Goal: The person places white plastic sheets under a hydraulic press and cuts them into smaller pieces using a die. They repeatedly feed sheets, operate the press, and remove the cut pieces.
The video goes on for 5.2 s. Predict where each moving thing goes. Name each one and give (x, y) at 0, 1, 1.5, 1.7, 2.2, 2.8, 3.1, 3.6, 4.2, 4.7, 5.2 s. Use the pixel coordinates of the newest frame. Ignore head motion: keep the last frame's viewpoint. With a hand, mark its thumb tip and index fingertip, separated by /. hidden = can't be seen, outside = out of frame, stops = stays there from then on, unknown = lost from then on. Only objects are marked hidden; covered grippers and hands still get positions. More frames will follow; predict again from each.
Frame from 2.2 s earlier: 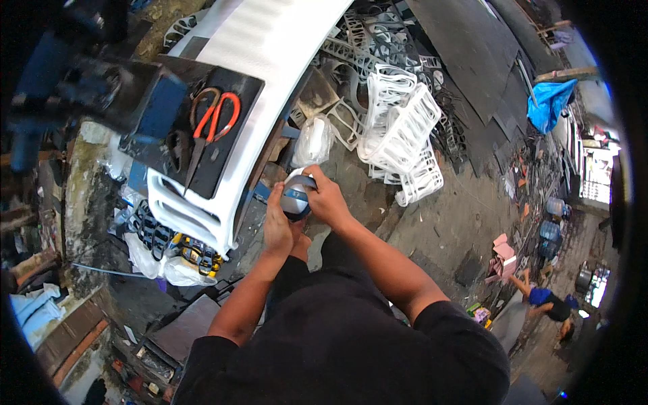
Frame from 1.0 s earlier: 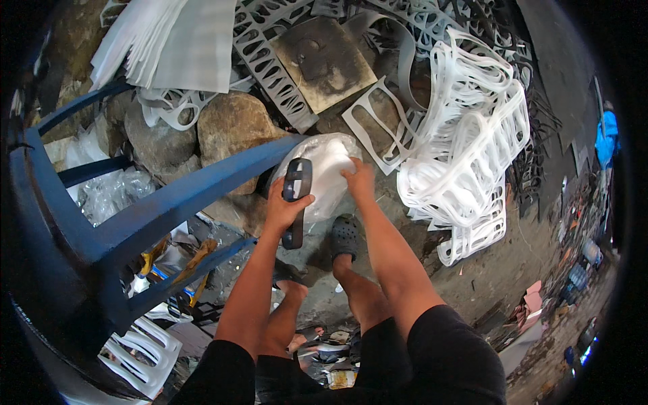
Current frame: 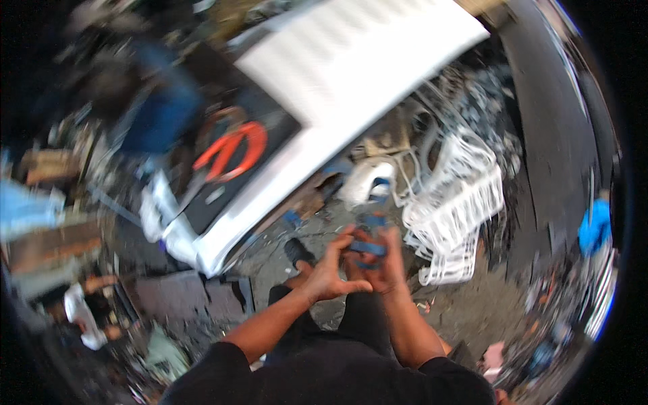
blue metal sole-shaped cutting die: (370, 246) (166, 247) (181, 220) (187, 210) (209, 200) (214, 200) (218, 201) (223, 203) hidden hidden hidden
long stack of white plastic sheets with cutouts: (334, 96) (374, 77) (360, 60) (363, 62) (366, 69) (377, 77) (363, 68) (358, 63) (326, 42) (311, 29) (311, 29)
left hand: (369, 286)/(352, 239) (209, 225)/(212, 217) (204, 226)/(213, 216) (204, 226)/(212, 215) (200, 219)/(203, 211) (201, 186)/(206, 181) (190, 144)/(192, 136) (198, 167)/(201, 161) (153, 155)/(200, 141) (28, 209)/(24, 190) unknown
right hand: (393, 228)/(363, 226) (193, 296)/(178, 258) unknown

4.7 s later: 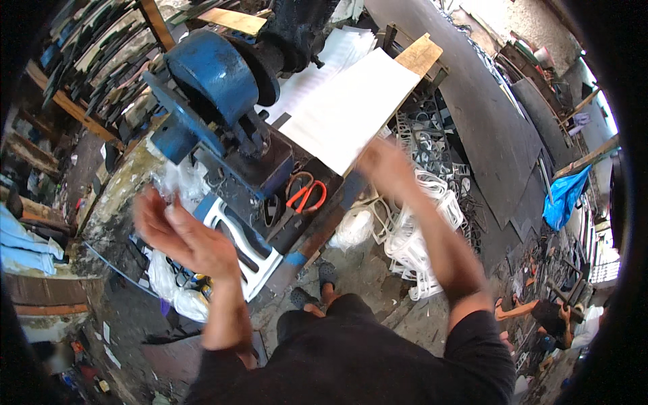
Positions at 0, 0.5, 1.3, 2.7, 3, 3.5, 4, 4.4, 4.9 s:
blue metal sole-shaped cutting die: hidden hidden hidden (236, 256) (252, 264) (291, 279) (360, 272) (352, 246) (334, 240)
long stack of white plastic sheets with cutouts: (334, 124) (334, 124) (343, 129) (350, 149) (352, 150) (349, 161) (349, 161) hidden hidden
stack of white sole-shaped cutouts: hidden hidden hidden (251, 258) (198, 279) (281, 284) (371, 262) (377, 216) (353, 237)
left hand: (180, 202)/(160, 188) (514, 104)/(508, 90) (301, 269)/(274, 259) (255, 270)/(250, 265) (203, 297)/(207, 283) (302, 299)/(283, 268) (370, 283)/(359, 255) (361, 248)/(349, 226) (343, 243)/(333, 234)
right hand: (356, 154)/(363, 145) (463, 14)/outside (508, 104)/(522, 77) (289, 256)/(286, 252) (297, 250)/(307, 246) (292, 292)/(303, 260) (373, 262)/(370, 258) (383, 214)/(388, 204) (366, 236)/(366, 229)

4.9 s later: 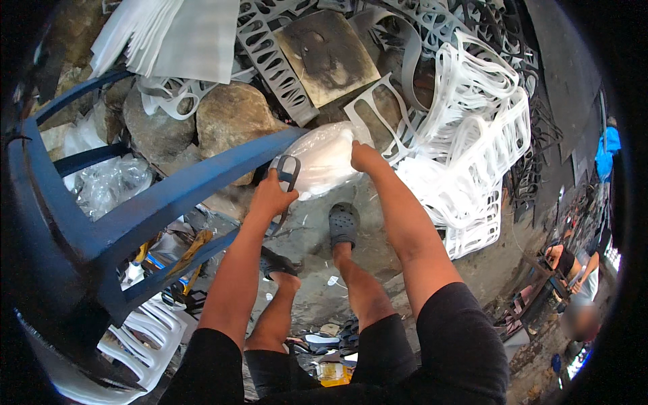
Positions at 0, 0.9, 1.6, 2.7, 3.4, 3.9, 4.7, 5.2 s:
blue metal sole-shaped cutting die: (286, 182) hidden hidden (78, 356) (81, 324) (90, 327) hidden hidden
left hand: (297, 194)/(278, 173) (103, 374)/(95, 357) (85, 297)/(92, 288) (88, 328)/(90, 319) (89, 333)/(92, 329) (75, 311)/(78, 304) (50, 283)/(37, 263) (48, 282)/(39, 263)

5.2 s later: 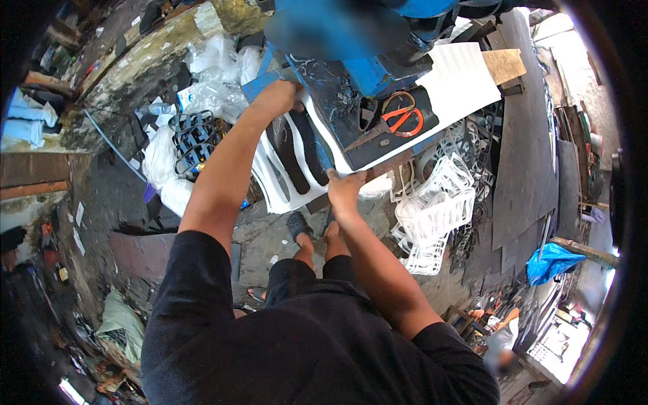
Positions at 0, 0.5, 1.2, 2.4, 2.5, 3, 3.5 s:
blue metal sole-shaped cutting die: hidden (317, 148) hidden hidden hidden hidden (340, 163)
long stack of white plastic sheets with cutouts: (449, 93) (447, 97) (436, 73) (506, 109) (506, 109) (436, 78) (440, 94)
dark metal press lever: hidden hidden hidden (584, 157) hidden hidden outside
left hand: (299, 103)/(294, 88) (305, 117)/(316, 123) (299, 86)/(305, 93) (572, 193)/(581, 173) (520, 225)/(538, 199) (330, 172)/(321, 154) (323, 149)/(304, 142)
right hand: (330, 168)/(348, 164) (382, 156)/(376, 155) (394, 141)/(391, 138) (570, 182)/(594, 187) (577, 174)/(595, 173) (575, 172)/(589, 168) (386, 162)/(378, 165)

